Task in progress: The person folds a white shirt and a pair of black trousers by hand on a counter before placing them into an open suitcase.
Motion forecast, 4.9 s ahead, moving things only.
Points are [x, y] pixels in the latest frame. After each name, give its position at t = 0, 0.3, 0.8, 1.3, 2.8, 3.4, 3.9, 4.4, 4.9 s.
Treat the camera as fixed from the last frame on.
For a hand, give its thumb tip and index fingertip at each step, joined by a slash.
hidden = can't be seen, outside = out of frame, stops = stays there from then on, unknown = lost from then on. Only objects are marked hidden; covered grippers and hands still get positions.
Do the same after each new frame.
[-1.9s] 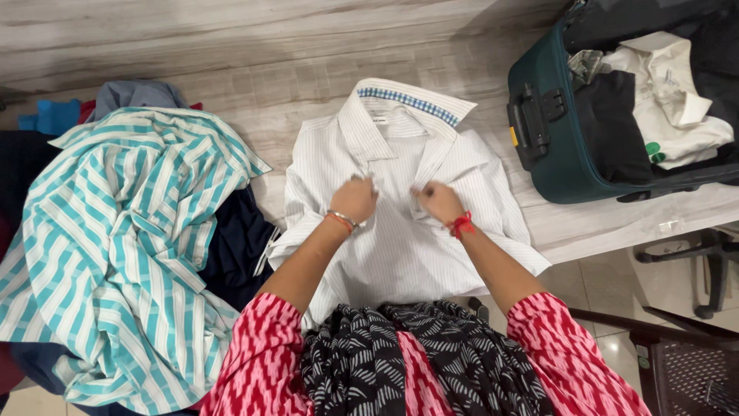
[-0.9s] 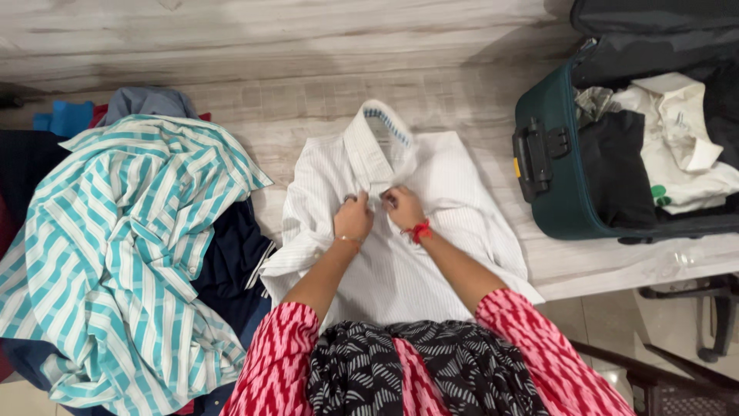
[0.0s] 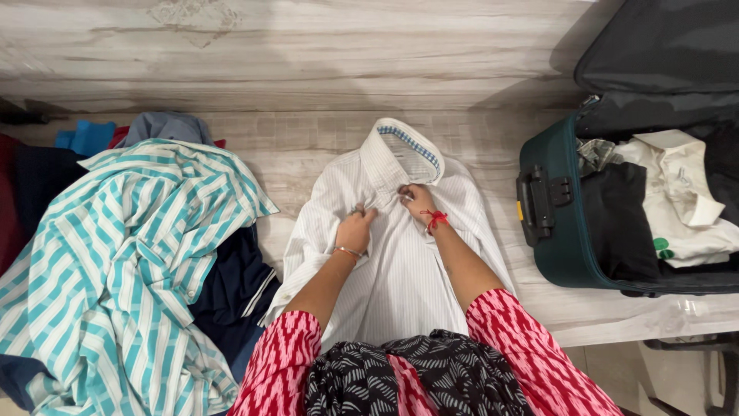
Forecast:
left hand: [364, 223]/[373, 211] [370, 225]/[369, 214] [371, 230]/[370, 220] [368, 229]/[369, 220] [364, 227]/[361, 220] [396, 212]/[396, 207] [391, 226]/[392, 224] stops
right hand: [397, 197]/[399, 190] [404, 208]/[401, 202] [404, 223]/[399, 219] [404, 222]/[400, 217] [421, 210]/[422, 210] [402, 215]/[406, 210] [398, 229]/[401, 225] stops

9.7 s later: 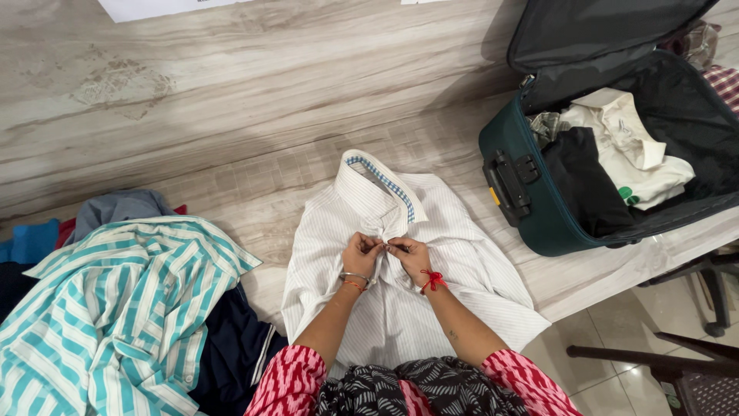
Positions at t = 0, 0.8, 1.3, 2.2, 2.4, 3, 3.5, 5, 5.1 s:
white pinstriped shirt with blue checked collar trim: [395, 274] [391, 274] [392, 275] [391, 276] [392, 277] [393, 277] [391, 277] [396, 305] [397, 307]
left hand: [381, 246]/[371, 245] [374, 243]/[369, 242] [375, 243]/[369, 241] [378, 247]/[373, 240] [376, 247]/[374, 242] [373, 246]/[369, 243] [374, 237]/[369, 231] [367, 256]/[356, 234] [371, 253]/[351, 233]
right hand: [390, 248]/[389, 243] [384, 249]/[384, 243] [383, 248]/[383, 244] [388, 250]/[386, 246] [386, 250]/[386, 244] [383, 249]/[382, 244] [400, 239]/[404, 231] [426, 252]/[429, 246] [421, 258]/[427, 251]

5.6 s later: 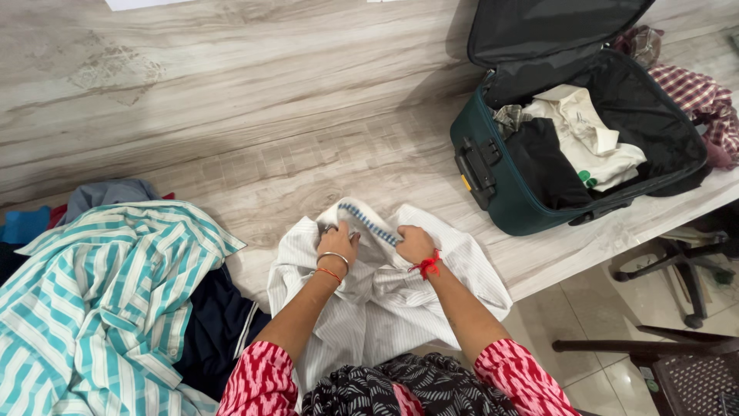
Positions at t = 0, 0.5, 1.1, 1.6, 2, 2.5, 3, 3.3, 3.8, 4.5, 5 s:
white pinstriped shirt with blue checked collar trim: [381, 291] [383, 287] [385, 289] [384, 292] [382, 274] [387, 227] [384, 246] [386, 246] [389, 250] [396, 267] [393, 258]
left hand: [358, 236]/[343, 231] [337, 220]/[332, 206] [331, 200]/[344, 203] [358, 247]/[366, 245] [338, 220]/[334, 213] [331, 140]/[323, 125] [342, 234]/[344, 215] [349, 260]/[341, 231] [339, 274]/[310, 251] [357, 278]/[341, 260] [352, 250]/[342, 232]
right hand: [401, 242]/[402, 239] [402, 215]/[409, 227] [447, 189]/[433, 198] [463, 204]/[450, 192] [459, 209]/[450, 174] [430, 138]/[444, 112] [409, 193]/[425, 166] [400, 241]/[409, 215] [427, 257]/[443, 252] [420, 248]/[418, 244] [415, 247]/[426, 225]

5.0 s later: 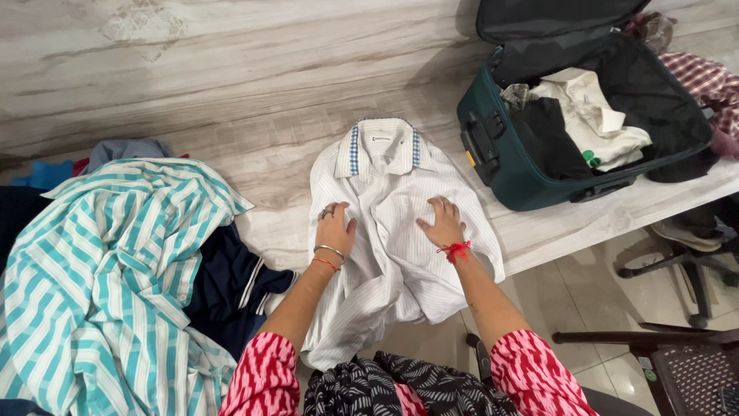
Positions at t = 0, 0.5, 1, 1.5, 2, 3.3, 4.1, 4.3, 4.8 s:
white pinstriped shirt with blue checked collar trim: [395, 231] [390, 225] [387, 220] stops
left hand: [356, 220]/[347, 202] [341, 217]/[325, 191] [315, 217]/[313, 191] [370, 203]/[363, 196] [369, 204]/[367, 199] [379, 199]/[374, 194] [375, 204]/[372, 202] [376, 204]/[370, 200] [375, 201]/[371, 195]
right hand: [418, 223]/[430, 203] [414, 212]/[429, 187] [427, 205]/[431, 184] [380, 201]/[389, 190] [387, 201]/[387, 194] [384, 200]/[384, 196] stops

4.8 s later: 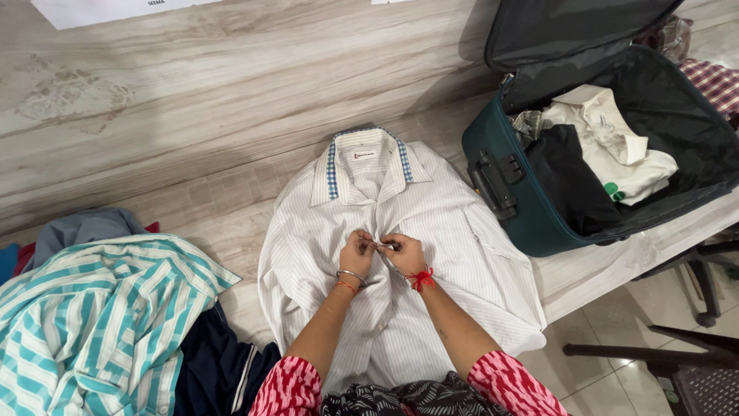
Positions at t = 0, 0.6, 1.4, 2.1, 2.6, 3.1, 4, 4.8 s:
left hand: [374, 244]/[369, 238] [377, 243]/[379, 235] [375, 240]/[376, 239] [342, 260]/[329, 233] [341, 245]/[322, 211] [370, 280]/[357, 258] [336, 324]/[330, 305] [374, 285]/[371, 281]
right hand: [380, 248]/[382, 241] [387, 245]/[387, 237] [389, 250]/[383, 243] [412, 258]/[423, 230] [413, 231]/[425, 204] [397, 273]/[405, 258] [415, 290]/[420, 281] [401, 287]/[401, 283]

